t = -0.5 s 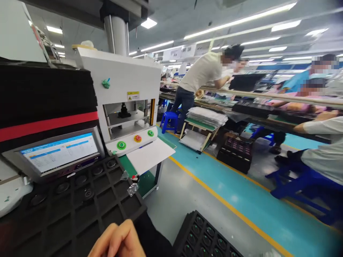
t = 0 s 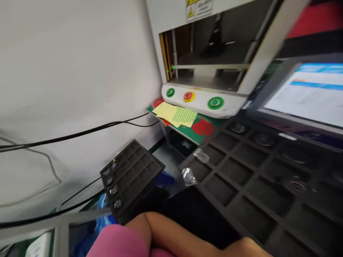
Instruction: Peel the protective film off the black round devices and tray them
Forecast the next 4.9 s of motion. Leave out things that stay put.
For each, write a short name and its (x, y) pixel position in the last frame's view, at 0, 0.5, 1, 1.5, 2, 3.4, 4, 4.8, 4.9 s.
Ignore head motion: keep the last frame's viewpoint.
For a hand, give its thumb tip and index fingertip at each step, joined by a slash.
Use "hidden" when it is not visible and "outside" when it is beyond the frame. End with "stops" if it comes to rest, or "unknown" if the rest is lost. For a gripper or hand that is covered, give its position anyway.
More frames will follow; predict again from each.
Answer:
black round smartwatch: hidden outside (263, 157) (266, 159) (270, 160) stops
black round smartwatch: (298, 186) (298, 186) (298, 186) (304, 178) outside outside outside outside outside
right hand: (268, 228)/(226, 217) outside unknown

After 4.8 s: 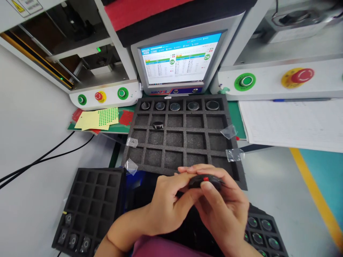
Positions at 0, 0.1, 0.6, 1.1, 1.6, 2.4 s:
black round smartwatch: (205, 182) (208, 183) (214, 196) (215, 201) (214, 202) (214, 212)
left hand: (207, 190)/(208, 193) (207, 191)/(211, 192) (209, 205)/(214, 189) (208, 204)/(210, 193) (212, 214)/(217, 202) (190, 188)/(208, 211)
right hand: (202, 179)/(200, 176) (205, 179)/(202, 179) (225, 194)/(218, 197) (217, 194)/(215, 198) (213, 199)/(206, 196) (210, 219)/(222, 183)

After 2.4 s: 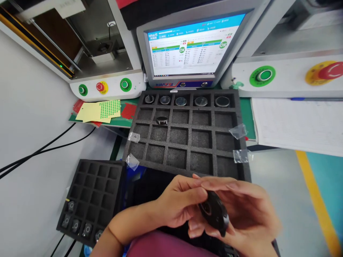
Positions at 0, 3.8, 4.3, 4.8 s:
black round smartwatch: (214, 211) (190, 92) stops
black round smartwatch: hidden hidden (213, 106) (187, 117)
right hand: (216, 225)/(235, 190) outside (212, 110)/(215, 102) (181, 108)/(184, 94)

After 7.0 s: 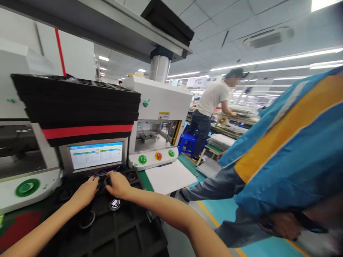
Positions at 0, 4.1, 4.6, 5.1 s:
left hand: (99, 184)/(104, 177) (112, 182)/(109, 179) (105, 189)/(101, 187) (106, 187)/(102, 187)
right hand: (106, 182)/(109, 175) (143, 182)/(143, 178) (107, 179)/(111, 174) (106, 179)/(109, 173)

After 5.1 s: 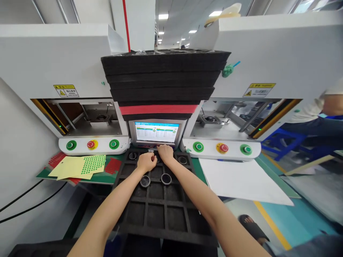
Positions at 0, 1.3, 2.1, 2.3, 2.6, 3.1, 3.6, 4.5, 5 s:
black round smartwatch: (145, 181) (149, 184) outside outside outside outside outside (167, 250) outside
clear protective film: (207, 212) (207, 212) (207, 212) (207, 212) (207, 212) (207, 212) (207, 212) (212, 223) outside
left hand: (157, 159)/(153, 158) (158, 188)/(156, 179) outside outside/(190, 253) outside outside outside (175, 246)/(175, 244) (166, 246)/(182, 242)

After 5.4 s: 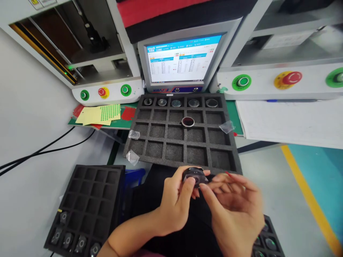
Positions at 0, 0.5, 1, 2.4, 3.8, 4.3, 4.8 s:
black round smartwatch: (195, 177) (146, 114) (151, 114) (147, 113) stops
black round smartwatch: (188, 121) (188, 121) (188, 121) (211, 189) (181, 163) (164, 162) (187, 178)
clear protective film: (227, 127) (227, 127) (227, 127) (227, 127) (227, 127) (235, 127) (217, 216)
left hand: (195, 177)/(205, 174) (151, 114)/(152, 115) (161, 114)/(158, 113) (216, 197)/(225, 188) (187, 167)/(183, 162) (176, 165)/(174, 164) (191, 176)/(194, 177)
right hand: (202, 183)/(228, 177) (242, 194)/(271, 191) (248, 200)/(273, 194) (232, 200)/(266, 198) (274, 137)/(292, 136) (243, 119)/(251, 109) (219, 202)/(233, 178)

